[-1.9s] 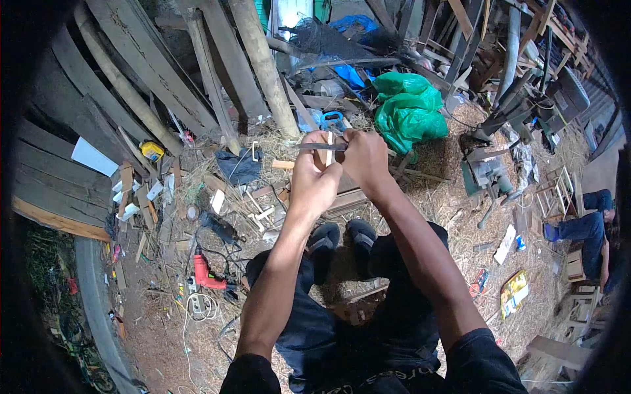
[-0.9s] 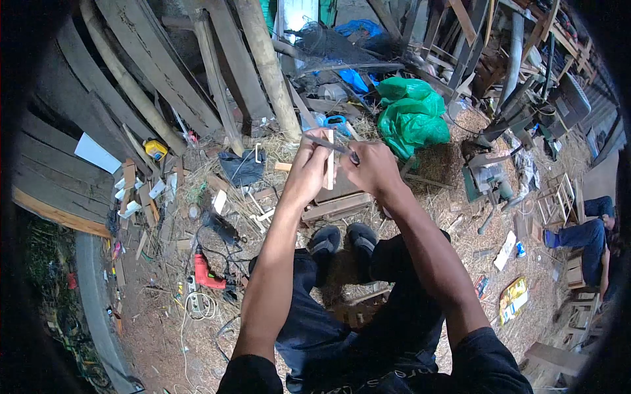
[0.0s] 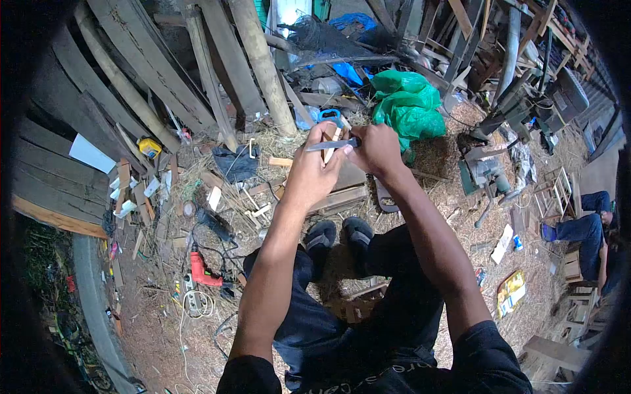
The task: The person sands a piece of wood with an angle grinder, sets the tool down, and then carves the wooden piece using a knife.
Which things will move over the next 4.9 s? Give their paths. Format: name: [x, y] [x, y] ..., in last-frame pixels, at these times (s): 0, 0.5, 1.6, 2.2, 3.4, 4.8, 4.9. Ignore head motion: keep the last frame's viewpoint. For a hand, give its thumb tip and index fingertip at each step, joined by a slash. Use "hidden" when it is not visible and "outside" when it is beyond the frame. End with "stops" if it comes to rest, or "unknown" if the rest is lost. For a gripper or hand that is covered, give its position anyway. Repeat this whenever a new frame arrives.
small light wooden piece: [332, 146] [333, 142] [319, 139] [326, 140] [329, 145] [333, 145] [334, 146]
carving knife: [337, 144] [335, 138] [321, 136] [321, 139] [335, 135] stops
left hand: [346, 148]/[334, 129] [347, 141]/[329, 132] [338, 139]/[324, 119] [336, 143]/[317, 114] [340, 160]/[331, 134] [342, 160]/[342, 140] [341, 160]/[338, 139]

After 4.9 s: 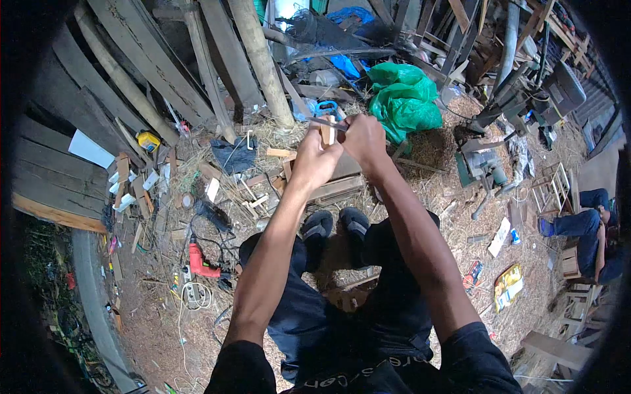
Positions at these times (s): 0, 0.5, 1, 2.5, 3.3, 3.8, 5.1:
small light wooden piece: [328, 133] [328, 122] [312, 123] [316, 125] [317, 130] [319, 170] [309, 139]
carving knife: [333, 125] [356, 130] [346, 124] [324, 134] [325, 136] [343, 157] [323, 138]
left hand: [335, 147]/[332, 126] [343, 135]/[336, 108] [300, 109]/[307, 110] [305, 111]/[313, 104] [308, 122]/[320, 127] [315, 162]/[317, 162] [305, 143]/[313, 142]
right hand: [343, 131]/[349, 131] [349, 136]/[355, 137] [340, 132]/[355, 141] [335, 145]/[348, 146] [340, 148]/[349, 150] [345, 170]/[352, 171] [336, 149]/[341, 147]

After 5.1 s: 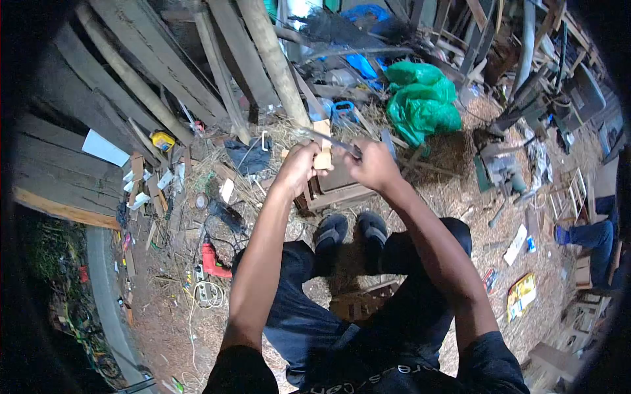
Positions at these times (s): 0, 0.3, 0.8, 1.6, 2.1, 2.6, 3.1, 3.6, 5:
small light wooden piece: [322, 145] [324, 130] [316, 138] [320, 126] [315, 124] [315, 139] [332, 141] [343, 151] [323, 144]
carving knife: [337, 144] [331, 140] [328, 145] [329, 136] [348, 138] [323, 137] [332, 140] [365, 127] [335, 142]
left hand: [317, 149]/[326, 148] [318, 139]/[320, 122] [318, 150]/[307, 106] [349, 136]/[315, 100] [341, 126]/[314, 100] [307, 125]/[310, 109] [317, 126]/[321, 112] [327, 135]/[340, 123] [311, 132]/[322, 115]
right hand: [350, 157]/[356, 154] [344, 155]/[358, 150] [342, 150]/[351, 142] [350, 137]/[360, 135] [341, 145]/[351, 148] [338, 147]/[347, 146] [348, 140]/[355, 137] [374, 130]/[380, 129] [344, 144]/[351, 142]

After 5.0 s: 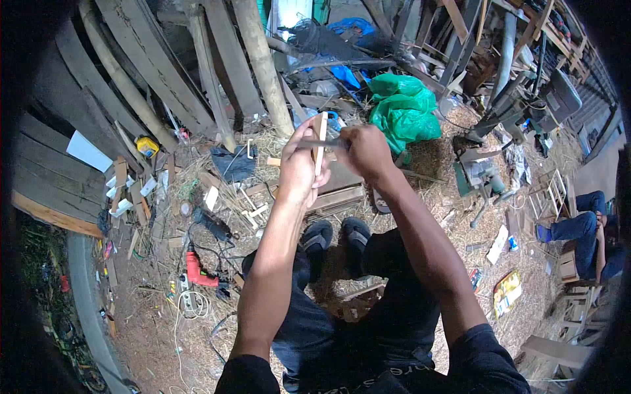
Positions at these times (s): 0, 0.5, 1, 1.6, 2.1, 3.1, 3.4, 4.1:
small light wooden piece: [320, 144] [314, 148] [315, 151] [314, 146] [320, 145] [330, 148] [335, 149] [351, 152]
carving knife: [328, 144] [345, 131] [328, 128] [365, 130] [320, 156] [357, 131] [335, 134] [350, 134]
left hand: [310, 131]/[319, 117] [312, 136]/[320, 116] [311, 140]/[317, 124] [310, 139]/[318, 122] [317, 133]/[320, 119] [324, 134]/[335, 120] [328, 135]/[336, 123] [339, 137]/[346, 135]
right hand: [337, 146]/[343, 144] [341, 137]/[347, 139] [347, 142]/[356, 142] [356, 135]/[363, 139] [335, 158]/[339, 152] [359, 136]/[366, 139] [350, 140]/[358, 136] [365, 125]/[369, 129]

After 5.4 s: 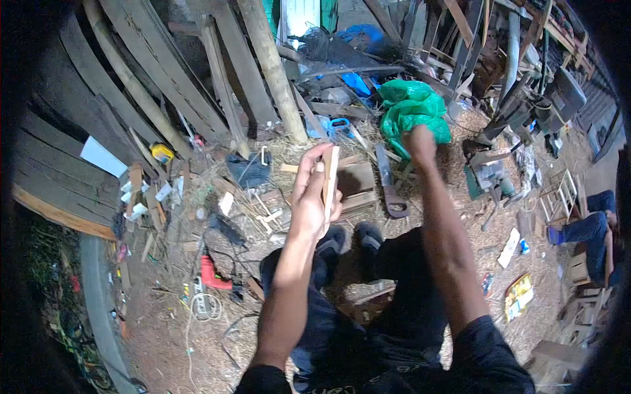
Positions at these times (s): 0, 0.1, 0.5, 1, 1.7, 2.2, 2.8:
small light wooden piece: [330, 181] [315, 170] [313, 154] [333, 153] [335, 162] [336, 155] [352, 163]
carving knife: hidden hidden [359, 143] [330, 164] [369, 130] [335, 163] [348, 142]
left hand: [319, 164]/[328, 145] [304, 156]/[310, 140] [301, 139]/[309, 142] [321, 138]/[326, 124] [323, 152]/[330, 138] [325, 137]/[333, 124] [343, 144]/[349, 135]
right hand: [403, 136]/[406, 139] [404, 130]/[408, 133] [361, 152]/[369, 153] [344, 167]/[349, 163] [375, 137]/[380, 133] [348, 166]/[353, 162] [360, 150]/[366, 146]

